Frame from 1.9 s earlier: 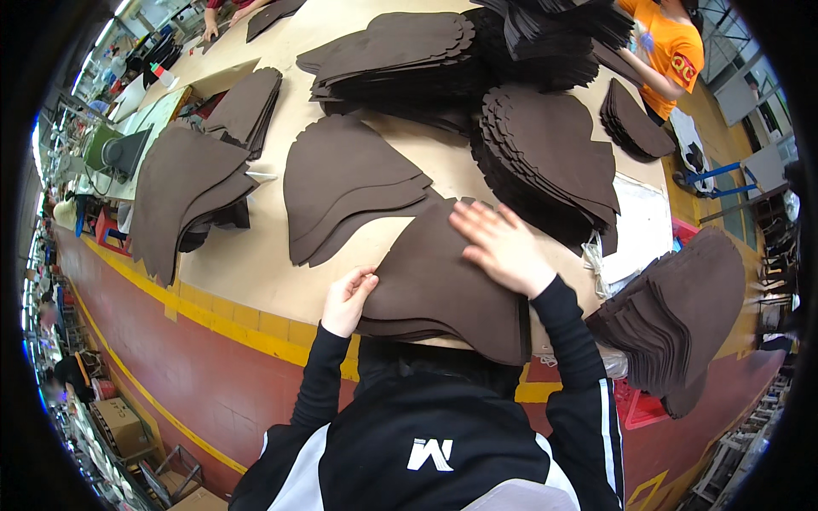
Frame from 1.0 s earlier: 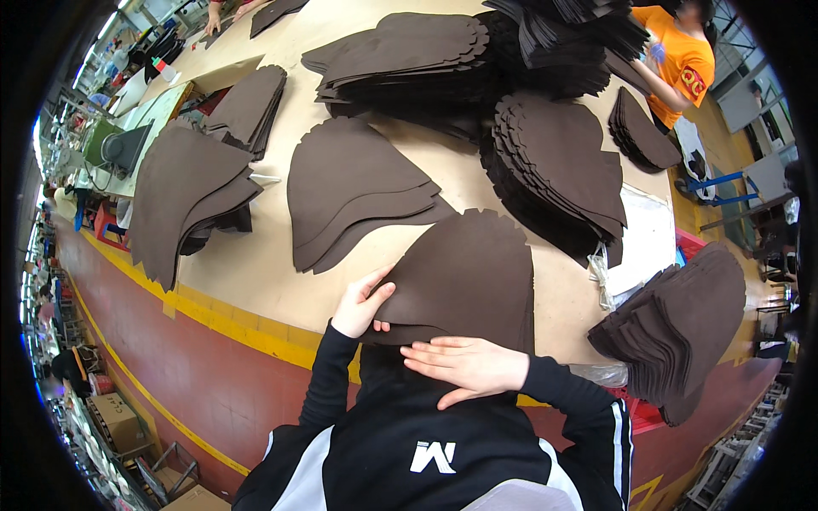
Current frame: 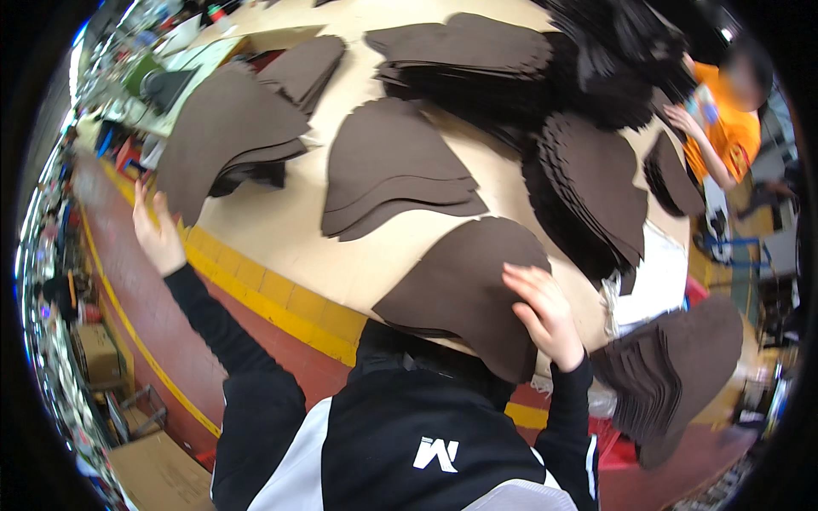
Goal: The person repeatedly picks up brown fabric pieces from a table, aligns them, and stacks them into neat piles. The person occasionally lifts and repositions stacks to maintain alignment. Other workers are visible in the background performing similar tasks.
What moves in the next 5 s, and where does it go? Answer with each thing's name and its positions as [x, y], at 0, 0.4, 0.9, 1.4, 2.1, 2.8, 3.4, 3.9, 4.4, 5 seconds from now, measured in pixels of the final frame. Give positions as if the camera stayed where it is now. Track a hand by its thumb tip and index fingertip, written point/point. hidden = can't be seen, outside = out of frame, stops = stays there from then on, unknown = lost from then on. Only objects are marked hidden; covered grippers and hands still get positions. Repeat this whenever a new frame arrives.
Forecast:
left hand: [158, 191]/[151, 177] [417, 288]/[418, 254] [410, 275]/[412, 260] [407, 269]/[416, 257] [417, 274]/[420, 253] [413, 271]/[420, 258] [404, 257]/[420, 251] [433, 325]/[444, 293] [397, 331]/[435, 295] [396, 314]/[448, 300]
right hand: [514, 307]/[510, 274] [441, 364]/[444, 303] [472, 284]/[494, 234] [536, 314]/[517, 283] [487, 276]/[473, 248] [522, 249]/[525, 216] [546, 270]/[550, 242] [534, 290]/[548, 262] [524, 324]/[535, 284] [517, 307]/[529, 265]

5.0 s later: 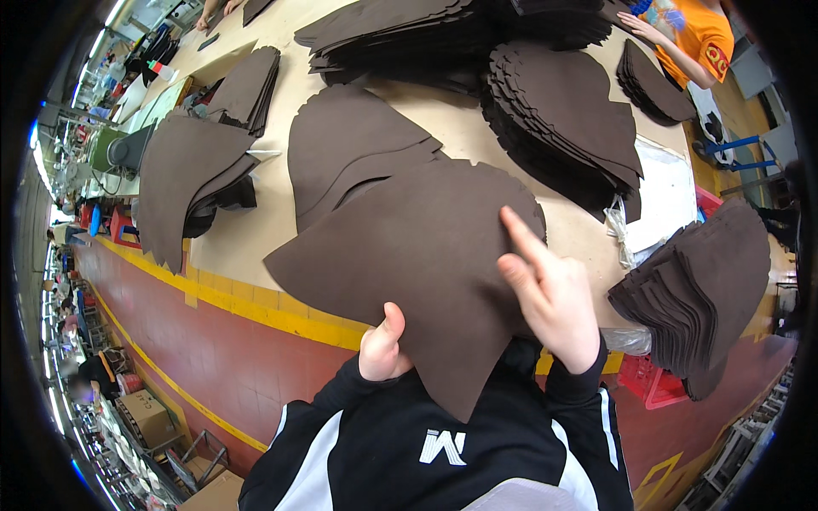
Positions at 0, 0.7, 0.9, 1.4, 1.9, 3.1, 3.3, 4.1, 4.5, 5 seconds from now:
brown fabric piece: [422, 262] [417, 255] [402, 237] [345, 143] [345, 143] [345, 143] [345, 143] [345, 143] [345, 143] hidden
brown fabric piece: hidden hidden [521, 279] [521, 279] [473, 236] [478, 249] [481, 248] [457, 227] [467, 222] [370, 156]
left hand: [375, 305]/[429, 274] [356, 304]/[413, 270] [343, 265]/[388, 237] [389, 263]/[376, 235] [413, 275]/[399, 240] [425, 276]/[406, 244] [418, 268]/[408, 248] [393, 248]/[388, 231] [392, 251]/[391, 233] [311, 220]/[302, 201]
right hand: [502, 263]/[506, 213] [521, 276]/[546, 214] [603, 249]/[612, 218] [491, 301]/[481, 259] [511, 171]/[502, 151] [524, 197]/[520, 167] [552, 228]/[557, 197] [457, 265]/[468, 202] [453, 308]/[442, 251] [524, 254]/[528, 201]

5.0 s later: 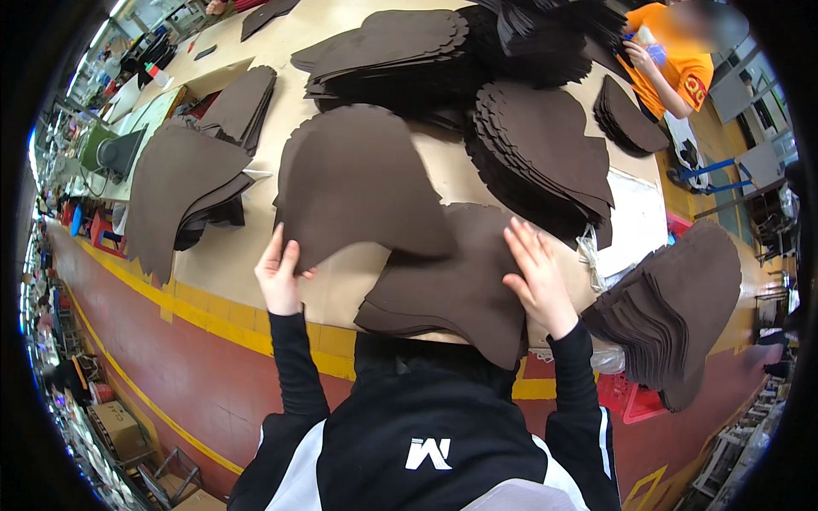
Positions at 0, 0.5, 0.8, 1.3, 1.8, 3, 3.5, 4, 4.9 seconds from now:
brown fabric piece: [358, 185] [341, 183] [341, 183] [341, 183] hidden hidden hidden hidden hidden
brown fabric piece: [460, 287] [460, 287] [453, 275] [475, 271] [345, 183] hidden hidden hidden hidden
brown fabric piece: hidden hidden hidden hidden hidden [455, 280] [366, 193] [333, 173] [333, 173]
brown fabric piece: hidden hidden hidden hidden hidden hidden [466, 288] [451, 280] [446, 255]
left hand: [299, 244]/[290, 224] [312, 248]/[295, 227] [413, 302]/[400, 267] [386, 276]/[387, 256] [362, 278]/[352, 253] [391, 305]/[380, 271] [298, 233]/[286, 224] [398, 315]/[378, 286] [352, 281]/[347, 262]
right hand: [500, 281]/[504, 231] [479, 286]/[473, 250] [476, 282]/[474, 245] [557, 258]/[561, 233] [449, 313]/[431, 286] [462, 227]/[449, 199] [515, 275]/[513, 236] [452, 253]/[437, 222] [477, 377]/[442, 338]

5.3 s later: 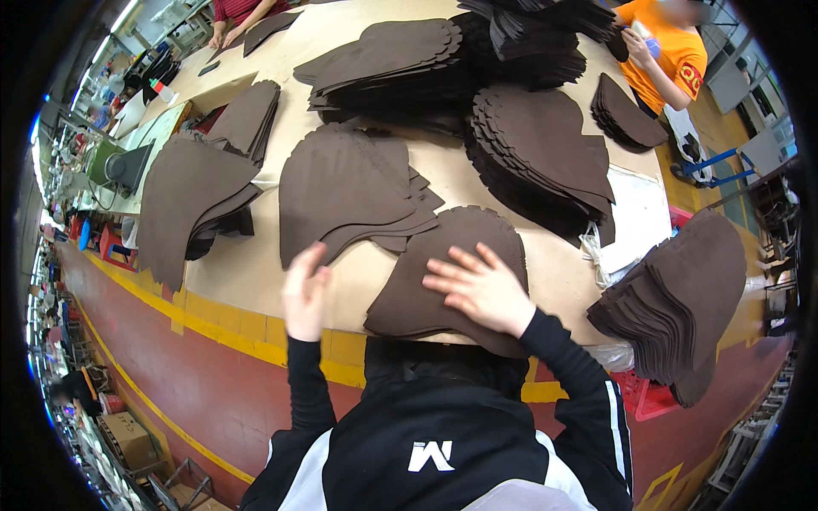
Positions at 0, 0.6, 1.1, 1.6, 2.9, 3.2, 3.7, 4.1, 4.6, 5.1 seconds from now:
brown fabric piece: [454, 275] [461, 264] [341, 180] [341, 180] hidden hidden hidden hidden hidden hidden
brown fabric piece: hidden hidden [457, 271] [465, 276] [384, 220] [341, 191] [341, 191] hidden hidden hidden
brown fabric piece: hidden hidden hidden hidden [482, 288] [482, 288] [465, 273] [337, 184] [334, 179] hidden
brown fabric piece: hidden hidden hidden hidden hidden hidden hidden [455, 273] [467, 280] [337, 181]
left hand: [327, 271]/[317, 245] [401, 304]/[394, 276] [325, 258]/[317, 240] [409, 311]/[398, 291] [323, 267]/[308, 246] [336, 273]/[327, 253] [396, 304]/[396, 280] [306, 251]/[285, 231] [401, 314]/[398, 281] [341, 265]/[330, 243]
right hand: [449, 299]/[430, 274] [454, 332]/[429, 302] [453, 327]/[430, 306] [514, 216]/[507, 189] [535, 207]/[524, 197] [453, 315]/[433, 295] [524, 203]/[506, 190] [459, 332]/[438, 310] [501, 221]/[494, 202] [468, 313]/[446, 294]

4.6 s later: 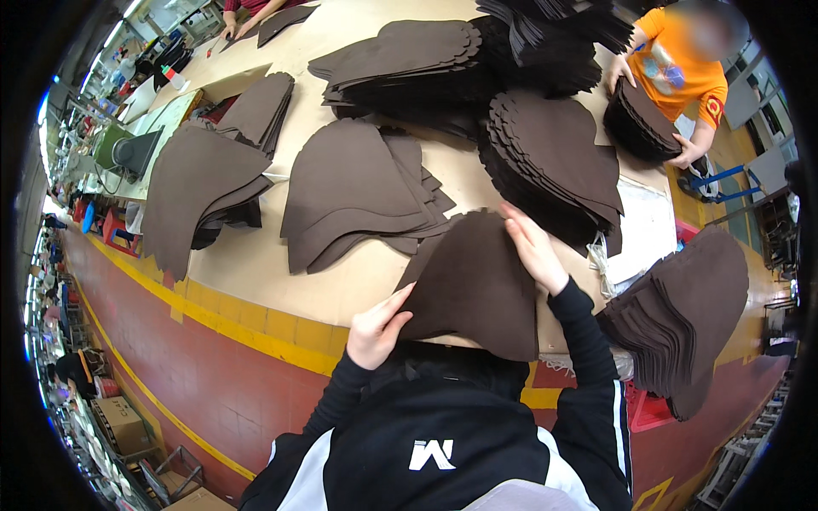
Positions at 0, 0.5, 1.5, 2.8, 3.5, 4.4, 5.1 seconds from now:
brown fabric piece: [473, 284] [347, 179] hidden hidden hidden hidden hidden
brown fabric piece: hidden hidden hidden [460, 271] [378, 183] [338, 185] hidden
brown fabric piece: hidden hidden hidden hidden [463, 284] [445, 236] [353, 187]
left hand: [406, 315]/[404, 282] [347, 264]/[337, 240] [372, 289]/[355, 253] [321, 247]/[307, 226] [321, 246]/[297, 221] [370, 274]/[357, 247] [427, 314]/[417, 286]
right hand: [510, 226]/[503, 207] [472, 317]/[451, 297] [469, 284]/[451, 260] [465, 295]/[447, 269] [462, 346]/[444, 340] [459, 381]/[437, 365] [490, 253]/[495, 218]

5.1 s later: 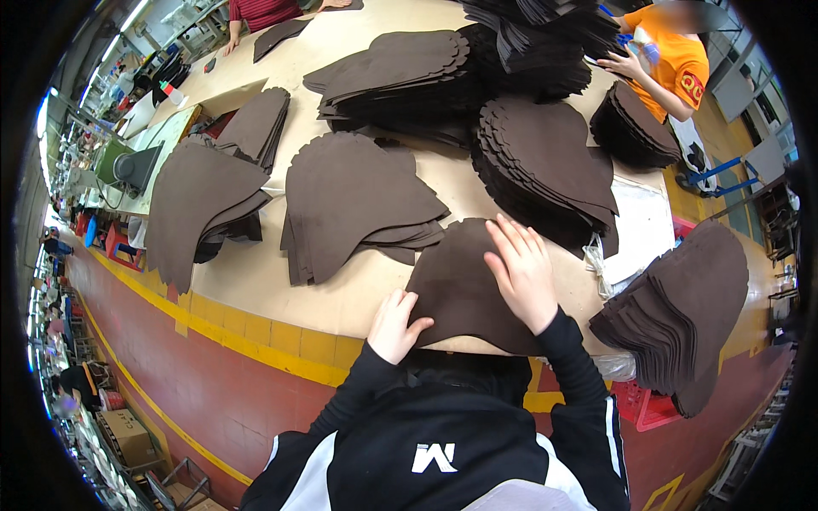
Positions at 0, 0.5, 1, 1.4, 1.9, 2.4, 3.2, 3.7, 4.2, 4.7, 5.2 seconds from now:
brown fabric piece: [470, 284] [357, 195] [357, 195] hidden hidden hidden hidden hidden hidden hidden hidden
brown fabric piece: hidden [463, 282] [477, 282] [329, 178] [329, 178] hidden hidden hidden hidden hidden hidden
brown fabric piece: hidden hidden hidden [468, 284] [480, 283] [343, 182] hidden hidden hidden hidden hidden
brown fabric piece: hidden hidden hidden hidden hidden [465, 282] [363, 189] [353, 201] [353, 201] hidden hidden
brown fabric piece: hidden hidden hidden hidden hidden hidden [468, 280] [471, 274] [482, 278] [345, 189] [385, 239]
stack of brown fabric pieces: [358, 217] [358, 217] [358, 217] [358, 217] [358, 217] [358, 217] [358, 217] [358, 217] [358, 217] [345, 220] [376, 284]
left hand: [428, 321]/[417, 294] [363, 276]/[353, 254] [391, 310]/[413, 300] [340, 266]/[341, 253] [417, 313]/[417, 294] [403, 309]/[386, 278] [305, 249]/[286, 230] [432, 317]/[416, 284] [440, 290]/[433, 264] [335, 206]/[304, 206] [348, 248]/[340, 246]
right hand: [487, 259]/[491, 224] [457, 313]/[440, 290] [547, 271]/[521, 218] [462, 335]/[443, 313] [523, 265]/[525, 238] [458, 306]/[441, 282] [481, 352]/[465, 323] [497, 237]/[498, 209] [533, 277]/[558, 233] [383, 145]/[392, 122] [471, 204]/[473, 186]

